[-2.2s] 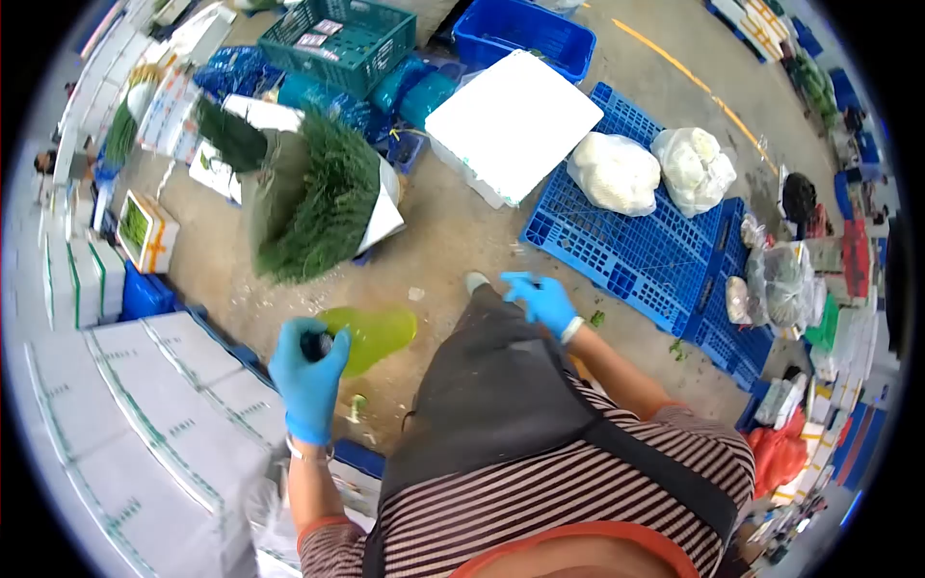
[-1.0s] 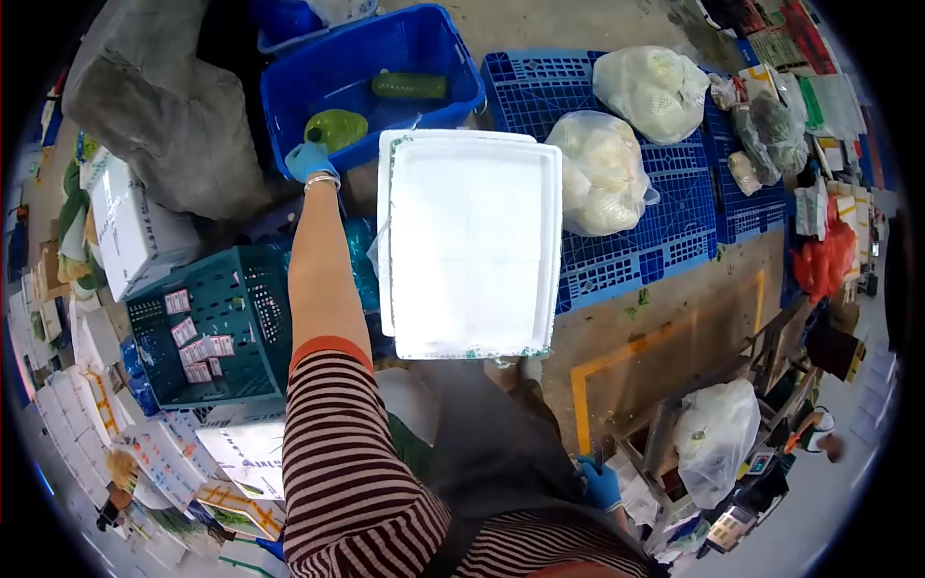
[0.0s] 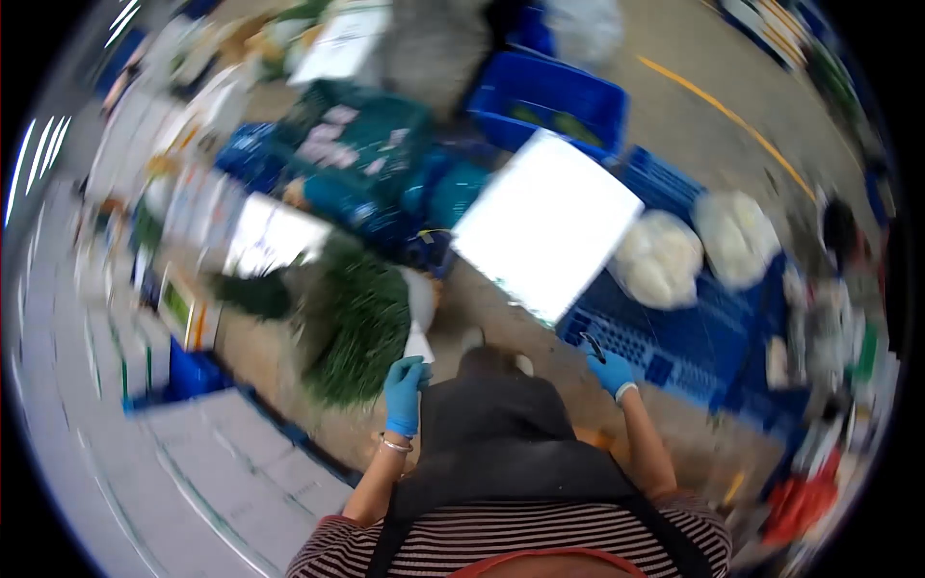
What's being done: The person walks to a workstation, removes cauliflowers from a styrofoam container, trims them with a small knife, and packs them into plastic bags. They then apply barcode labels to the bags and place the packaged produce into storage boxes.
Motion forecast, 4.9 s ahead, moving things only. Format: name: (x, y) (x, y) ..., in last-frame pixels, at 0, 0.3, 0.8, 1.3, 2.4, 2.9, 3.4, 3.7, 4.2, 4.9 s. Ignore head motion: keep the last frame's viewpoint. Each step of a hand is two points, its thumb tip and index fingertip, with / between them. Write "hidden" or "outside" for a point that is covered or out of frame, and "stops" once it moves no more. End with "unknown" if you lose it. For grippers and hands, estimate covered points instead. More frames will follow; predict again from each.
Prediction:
green plastic bottle: hidden hidden hidden hidden outside outside outside outside outside (354, 511)
small curved knife: (594, 347) (486, 377) (333, 562) outside hidden hidden outside outside outside (522, 477)
left hand: (417, 365)/(419, 360) (321, 494)/(310, 481) outside outside outside outside outside outside outside (333, 561)/(324, 550)
right hand: (592, 356)/(595, 368) (488, 390)/(494, 384) (342, 568)/(342, 563) outside outside outside outside outside outside/(370, 575) (513, 489)/(523, 476)

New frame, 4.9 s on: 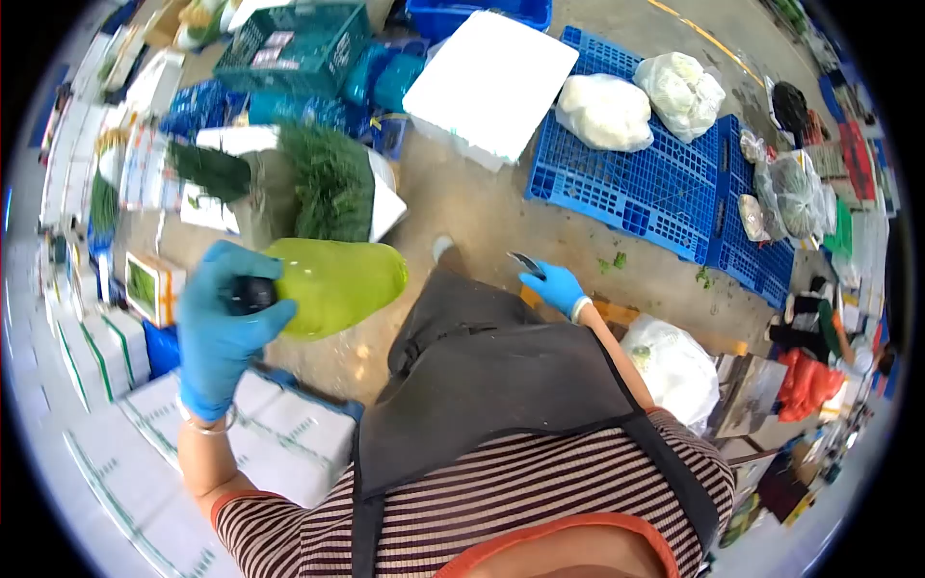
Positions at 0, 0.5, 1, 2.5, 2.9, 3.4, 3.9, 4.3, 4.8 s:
green plastic bottle: (325, 286) (399, 37) outside hidden hidden hidden hidden hidden hidden
small curved knife: (528, 264) (571, 263) (557, 237) (425, 424) (407, 472) outside (340, 574) stops
crumpled packing paper: (406, 576) (406, 576) (406, 576) (406, 576) (406, 576) (406, 576) (411, 563) (408, 551) (390, 550)
left hand: (286, 309)/(270, 274) outside outside (594, 357)/(599, 362) (572, 474)/(571, 477) outside outside (403, 574)/outside (390, 556)/(378, 550)
right hand: (522, 277)/(528, 269) (560, 266)/(558, 274) (540, 230)/(542, 240) (425, 415)/(420, 408) (413, 471)/(410, 459) outside (348, 576)/(336, 574) (343, 572)/(336, 573) (340, 572)/(336, 571)

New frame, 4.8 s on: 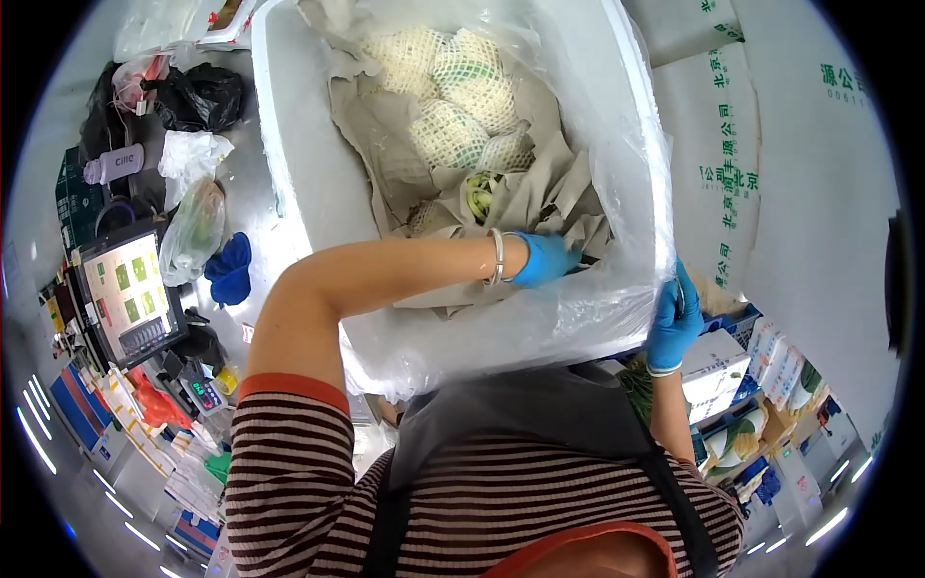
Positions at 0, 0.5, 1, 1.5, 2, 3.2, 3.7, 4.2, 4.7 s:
small curved knife: (679, 298) (684, 301) (685, 298) (684, 297) (684, 294) hidden hidden hidden (340, 471)
crumpled packing paper: (535, 210) (519, 221) (519, 221) (519, 221) (519, 221) hidden hidden hidden hidden
cauliflower in foam net: (462, 142) (462, 142) (460, 151) (473, 155) (448, 143) (473, 229) (501, 174) (387, 221) (329, 442)
clear plastic bag of cauliflowers: (333, 441) (333, 441) (333, 441) (333, 441) (333, 441) (333, 441) (333, 441) (333, 441) (343, 462)
left hand: (546, 270)/(569, 260) (488, 45)/(477, 36) (450, 145)/(439, 111) (466, 145)/(458, 124) (515, 159)/(513, 151) (429, 324)/(416, 335) (348, 339)/(302, 289) (329, 488)/(297, 454) (364, 495)/(366, 491)
right hand: (668, 288)/(675, 266) (675, 280)/(678, 260) (676, 278)/(678, 259) (674, 279)/(676, 259) (672, 281)/(675, 262) (555, 234)/(509, 210) (548, 215)/(515, 197) (380, 295)/(371, 260) (318, 470)/(325, 465)

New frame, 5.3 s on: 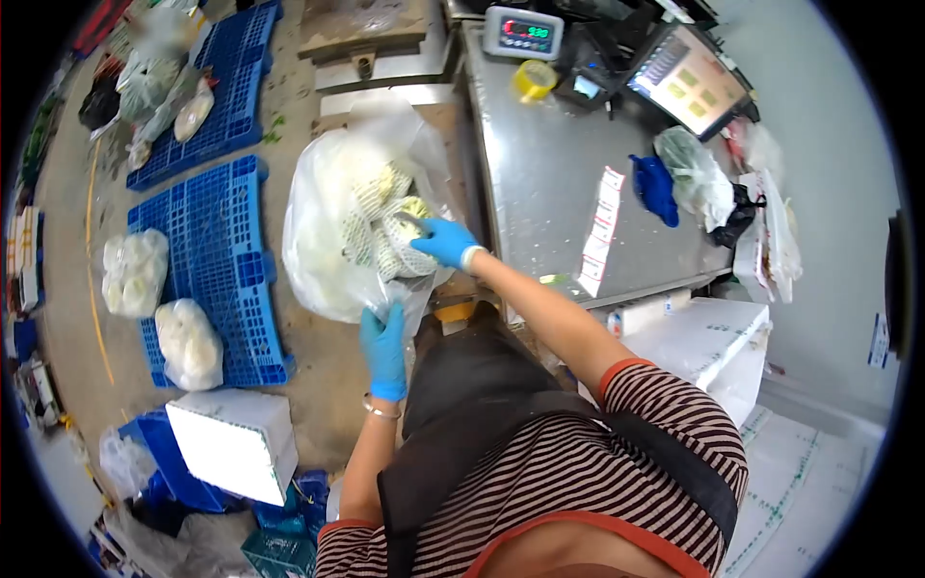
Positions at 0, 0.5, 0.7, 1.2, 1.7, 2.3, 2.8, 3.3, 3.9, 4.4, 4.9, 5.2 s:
small curved knife: (553, 215) (566, 171) (567, 175) (572, 184) stops
cauliflower in foam net: (393, 234) (411, 232) (411, 232) (411, 232) (380, 238) hidden hidden hidden hidden (438, 238) stops
clear plastic bag of cauliflowers: (361, 217) (395, 209) (395, 209) (353, 214) (328, 234) (302, 238) (316, 232) (347, 236) (376, 218) (391, 222) stops
left hand: (397, 307)/(392, 302) (383, 352)/(387, 348) (411, 357)/(407, 354) (394, 251)/(407, 248) (262, 347)/(276, 343) (311, 216)/(288, 184) (366, 201)/(361, 175) (353, 270)/(354, 264) (386, 262)/(382, 248) (421, 241)/(411, 221) (594, 242)/(582, 233) (596, 247)/(586, 235)
right hand: (414, 246)/(420, 223) (576, 192)/(576, 172) (541, 161)/(547, 135) (373, 159)/(381, 142) (417, 129)/(419, 136) (374, 160)/(332, 170) (363, 190)/(360, 178) (372, 172)/(377, 174) (397, 182)/(396, 185) (557, 211)/(554, 193) (604, 261)/(617, 256) (613, 260)/(622, 252)

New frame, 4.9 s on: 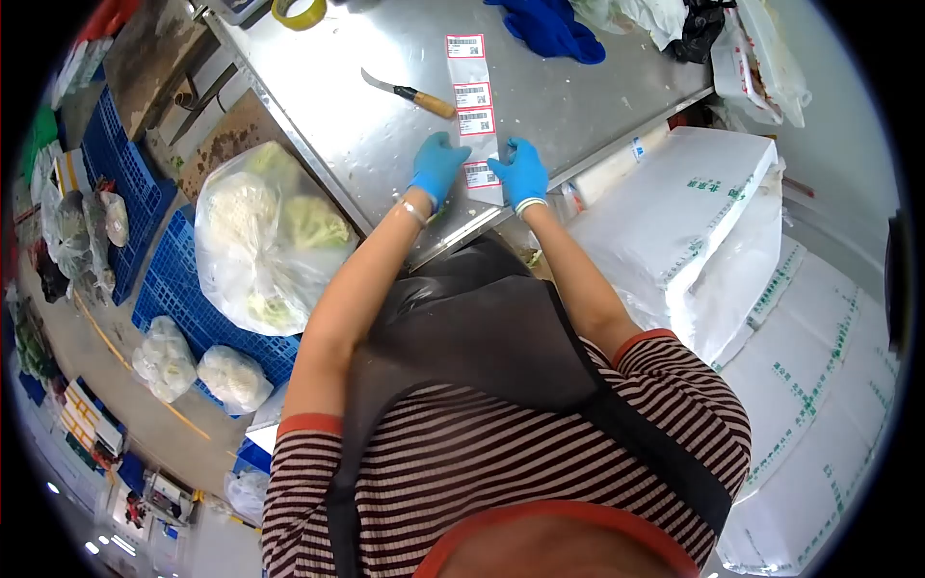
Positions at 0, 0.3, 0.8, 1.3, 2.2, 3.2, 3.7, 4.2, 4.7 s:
clear plastic bag of cauliflowers: (270, 238) (270, 238) (270, 238) (270, 238) (246, 273) (191, 425) (187, 444) (211, 421) (226, 454)
barcode label: (476, 121) (476, 121) (468, 116) (568, 35) (214, 236) (173, 422) (173, 447) hidden hidden
left hand: (463, 147)/(449, 138) (474, 147)/(461, 135) (460, 148)/(457, 131) (464, 147)/(454, 132) (246, 329)/(239, 320) (168, 455)/(173, 455) (179, 463)/(184, 461) (215, 433)/(214, 431) (323, 433)/(327, 430)
right hand: (492, 161)/(513, 143) (502, 156)/(514, 138) (472, 126)/(475, 122) (578, 40)/(579, 39) (240, 263)/(230, 254) (241, 329)/(246, 319) (235, 375)/(236, 363) (241, 383)/(244, 374) (258, 369)/(263, 360)

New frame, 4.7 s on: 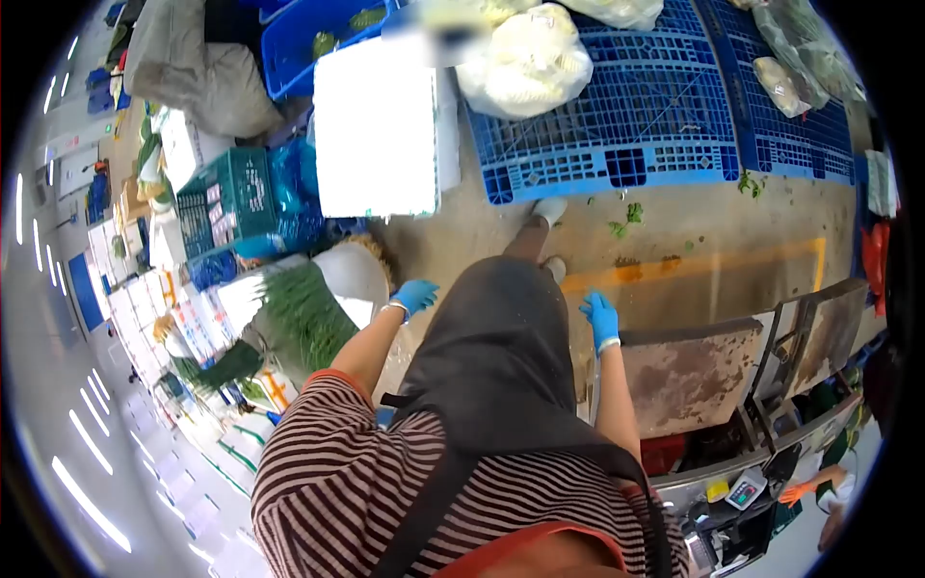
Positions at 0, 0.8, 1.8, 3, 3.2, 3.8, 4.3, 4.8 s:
white styrofoam lid: (376, 127) (375, 143) (166, 198) (171, 192) (181, 188) (292, 258) (391, 341) (231, 309)
empty white styrofoam box: (448, 130) (448, 130) (398, 212) (620, 529) (619, 530) (629, 452) (668, 471) (668, 471)
left hand: (435, 284)/(438, 290) (374, 203)/(378, 205) (211, 248)/(220, 233) (222, 350)/(238, 346) (232, 344)/(249, 347) (292, 379)/(319, 387) (387, 419)/(392, 418) (259, 357)/(271, 359)
right hand: (592, 294)/(589, 289) (463, 203)/(477, 201) (487, 329)/(516, 320) (571, 551)/(581, 545) (572, 548)/(583, 548) (596, 459)/(610, 450) (638, 429)/(634, 432) (687, 492)/(681, 491)

